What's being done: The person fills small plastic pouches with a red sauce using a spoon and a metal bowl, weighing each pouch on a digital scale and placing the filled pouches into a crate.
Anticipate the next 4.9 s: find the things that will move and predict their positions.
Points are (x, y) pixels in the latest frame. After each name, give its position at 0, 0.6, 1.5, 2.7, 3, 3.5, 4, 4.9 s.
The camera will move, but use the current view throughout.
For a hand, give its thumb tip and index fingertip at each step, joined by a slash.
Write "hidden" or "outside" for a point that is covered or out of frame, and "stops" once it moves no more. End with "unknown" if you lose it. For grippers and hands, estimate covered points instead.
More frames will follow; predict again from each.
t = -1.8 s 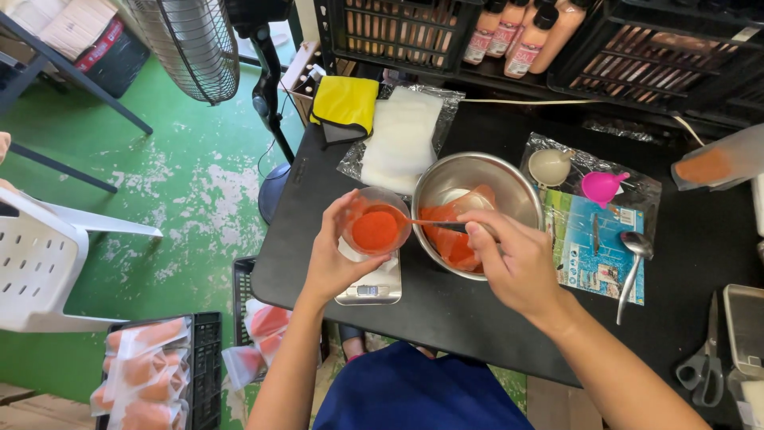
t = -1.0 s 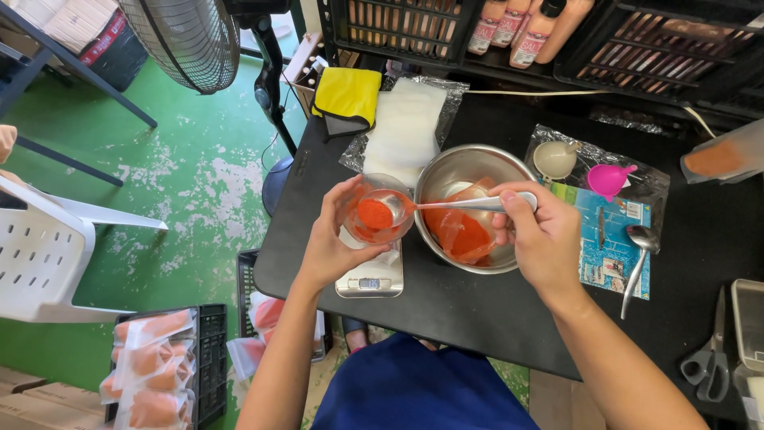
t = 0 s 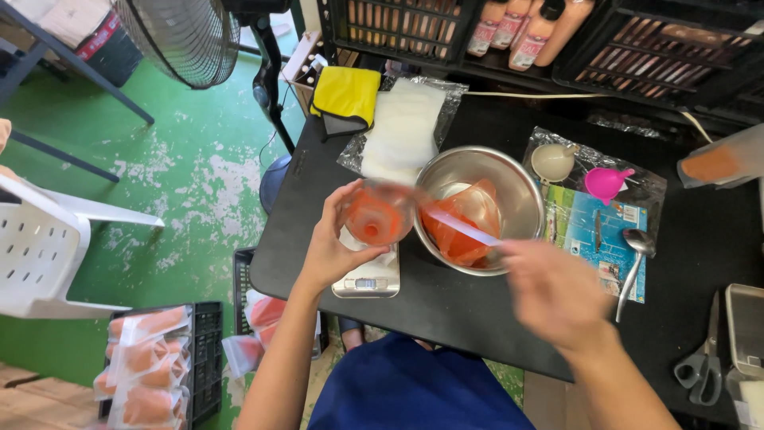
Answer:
long metal spoon: (444, 217) (485, 230) (483, 237) (438, 234) (411, 256) (561, 248) (489, 235) (490, 234)
frosted zip pouch: (352, 242) (355, 244) (354, 249) (352, 249) (352, 251) (349, 251) (361, 256) (362, 253)
right hand: (511, 261)/(504, 255) (504, 236)/(501, 235) (496, 237)/(487, 236) (501, 264)/(488, 273) (445, 292)/(438, 279) (619, 270)/(606, 267) (507, 241)/(503, 240) (515, 241)/(508, 238)

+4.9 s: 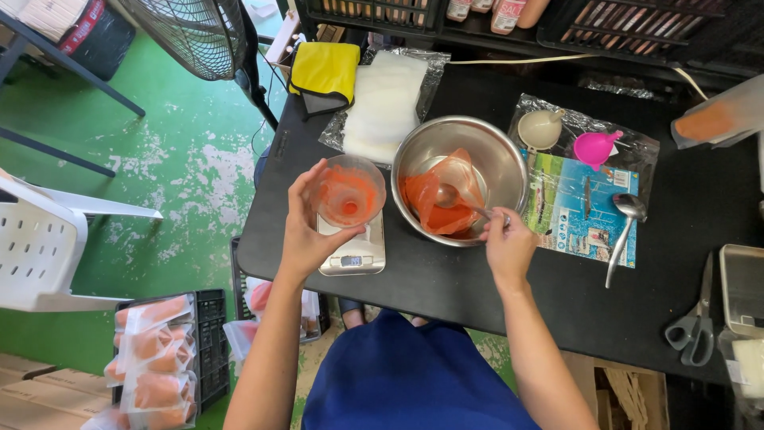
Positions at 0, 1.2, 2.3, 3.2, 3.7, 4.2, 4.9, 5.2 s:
clear plastic funnel: (349, 191) (350, 194) (330, 188) (331, 187) (333, 186) (347, 189) (354, 196) (327, 190)
long metal spoon: (473, 207) (487, 195) (509, 206) (467, 204) (497, 215) (500, 186) (389, 222) (530, 200)
frosted zip pouch: (334, 228) (327, 227) (348, 228) (355, 225) (353, 224) (328, 225) (329, 228) (351, 229)
left hand: (366, 228)/(316, 167) (362, 231)/(319, 169) (348, 227)/(290, 175) (356, 221)/(287, 178) (355, 218)/(292, 173) (358, 226)/(312, 172) (365, 232)/(321, 179) (351, 226)/(281, 178)
right hand: (498, 212)/(491, 210) (570, 209)/(556, 203) (567, 223)/(553, 217) (487, 207)/(481, 208) (547, 228)/(537, 221) (577, 189)/(562, 189) (428, 252)/(420, 245) (590, 209)/(575, 208)

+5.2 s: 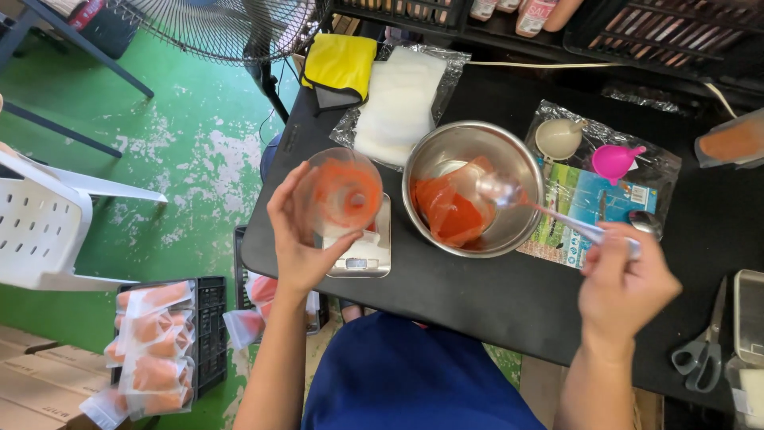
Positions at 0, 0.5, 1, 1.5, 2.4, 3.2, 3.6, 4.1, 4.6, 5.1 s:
clear plastic funnel: (339, 191) (428, 190) (437, 188) stops
long metal spoon: (549, 213) (486, 238) (510, 224) (543, 235) (409, 230) (546, 232) (485, 217) (495, 224) stops
frosted zip pouch: (362, 233) (353, 211) (354, 212) (367, 211) (379, 216) (350, 203) (350, 201) (350, 201) (367, 225) (378, 263)
left hand: (362, 230)/(293, 177) (439, 214)/(410, 171) (358, 210)/(330, 187) (335, 220)/(354, 205) (370, 218)/(383, 208) (326, 197)/(342, 181) (317, 183)/(318, 188) (340, 173)/(358, 157) (370, 215)/(375, 215) (384, 254)/(385, 253)
right hand: (612, 227)/(596, 225) (495, 246)/(494, 242) (532, 246)/(525, 239) (632, 251)/(621, 248) (406, 215)/(406, 228) (611, 241)/(600, 244) (503, 217)/(495, 217) (518, 228)/(515, 219) (377, 223)/(380, 212) (365, 239)/(382, 254)

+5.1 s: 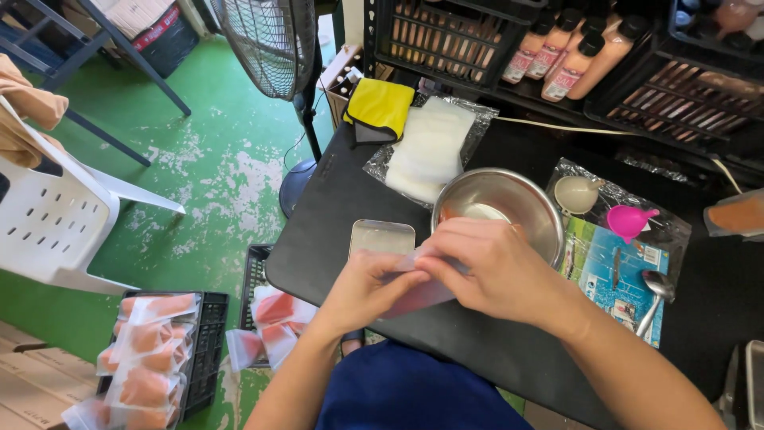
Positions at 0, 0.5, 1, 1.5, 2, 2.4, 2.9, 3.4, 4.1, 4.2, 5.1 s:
frosted zip pouch: (414, 287) (422, 291) (351, 283) (327, 166) stops
frosted zip pouch: hidden hidden hidden hidden (437, 159) (436, 153) (509, 210) (492, 222) (488, 231) (492, 234) (495, 248)
stainless steel bowl: (498, 227) (498, 227) (498, 227) (498, 227) (508, 247) (543, 273) stops
left hand: (424, 278)/(424, 277) (421, 261)/(421, 276) (331, 247)/(338, 247) (312, 174)/(290, 158) (427, 203)/(425, 186) (416, 184)/(420, 188) (500, 245)/(497, 241) (493, 249)/(497, 251) (492, 243)/(489, 245) (503, 245)/(493, 233) (439, 236)/(445, 219)
right hand: (418, 258)/(430, 274) (444, 267)/(463, 280) (425, 298)/(429, 301) (438, 301)/(440, 308) (483, 314)/(498, 306) (522, 341)/(530, 328) (510, 231)/(493, 230) (488, 236)/(479, 243) (472, 254)/(476, 258) (497, 253)/(493, 252) (529, 281)/(539, 240)

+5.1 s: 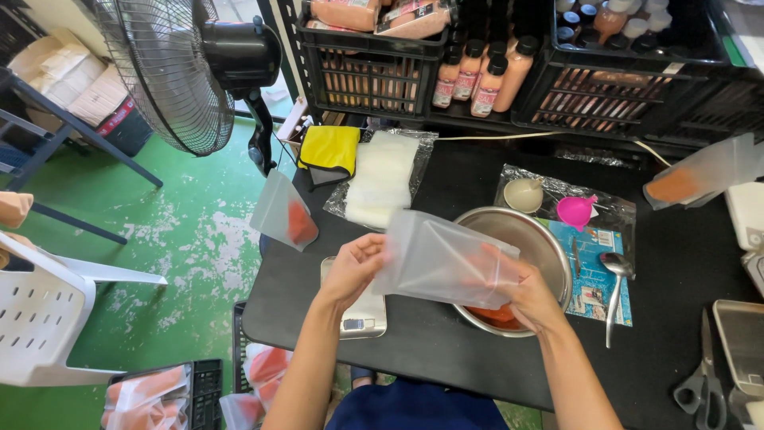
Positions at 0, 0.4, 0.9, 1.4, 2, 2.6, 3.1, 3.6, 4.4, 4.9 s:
clear plastic funnel: hidden hidden hidden hidden (463, 274) (459, 268) (359, 260) (342, 271) stops
long metal spoon: (510, 303) (510, 303) (510, 303) (510, 303) (510, 303) (511, 304) (512, 305) (512, 289) (547, 274) (587, 278)
frosted zip pouch: (444, 260) (430, 257) (426, 264) (355, 312) (420, 298) (429, 293) (360, 295) (346, 311) hidden hidden
clear bag of red powder: (494, 305) (494, 305) (494, 305) (494, 305) (494, 305) (494, 305) (494, 305) (494, 283) (521, 276) (551, 287)
left hand: (391, 259)/(394, 243) (371, 238)/(371, 239) (365, 250)/(363, 249) (410, 329)/(419, 276) (429, 330)/(414, 257) (452, 313)/(420, 237) (380, 293)/(325, 241) (368, 325)/(326, 267) (428, 306)/(430, 298) (457, 245)/(461, 250)
right hand: (480, 286)/(484, 245) (459, 283)/(469, 243) (460, 289)/(466, 255) (427, 315)/(420, 299) (466, 288)/(464, 267) (478, 301)/(480, 279) (539, 302)/(548, 290) (513, 288)/(520, 287) (532, 271)/(539, 267) (566, 272)/(578, 271)

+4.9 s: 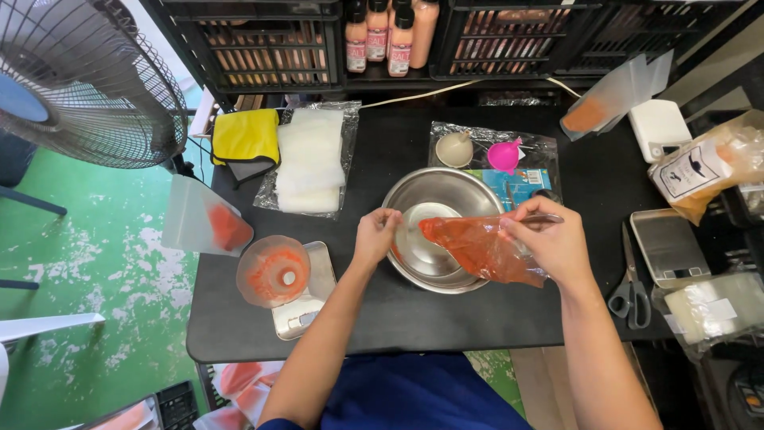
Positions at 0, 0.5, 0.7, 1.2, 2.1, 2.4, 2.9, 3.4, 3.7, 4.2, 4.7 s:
long metal spoon: (525, 220) (540, 228) (530, 240) (515, 248) (473, 161) (433, 162) (304, 191) (271, 201) (275, 210) (325, 191) (485, 210)
clear bag of red powder: (481, 247) (472, 238) (465, 242) (461, 249) (422, 193) (356, 169) (218, 180) (196, 205) (202, 204) (248, 157) (431, 164)
left hand: (399, 215)/(403, 219) (409, 208)/(407, 213) (411, 206)/(407, 211) (412, 227)/(413, 220) (388, 183)/(407, 184) (324, 161)/(355, 145) (186, 186)/(213, 166) (153, 205)/(181, 188) (162, 195)/(191, 178) (201, 181)/(230, 167) (382, 169)/(405, 168)
right hand: (501, 223)/(512, 220) (522, 228)/(536, 226) (514, 237)/(527, 237) (501, 249)/(513, 248) (450, 157)/(457, 161) (443, 166)/(442, 171) (301, 196)/(305, 198) (280, 202)/(285, 204) (296, 224)/(285, 221) (348, 189)/(340, 198) (512, 208)/(495, 191)

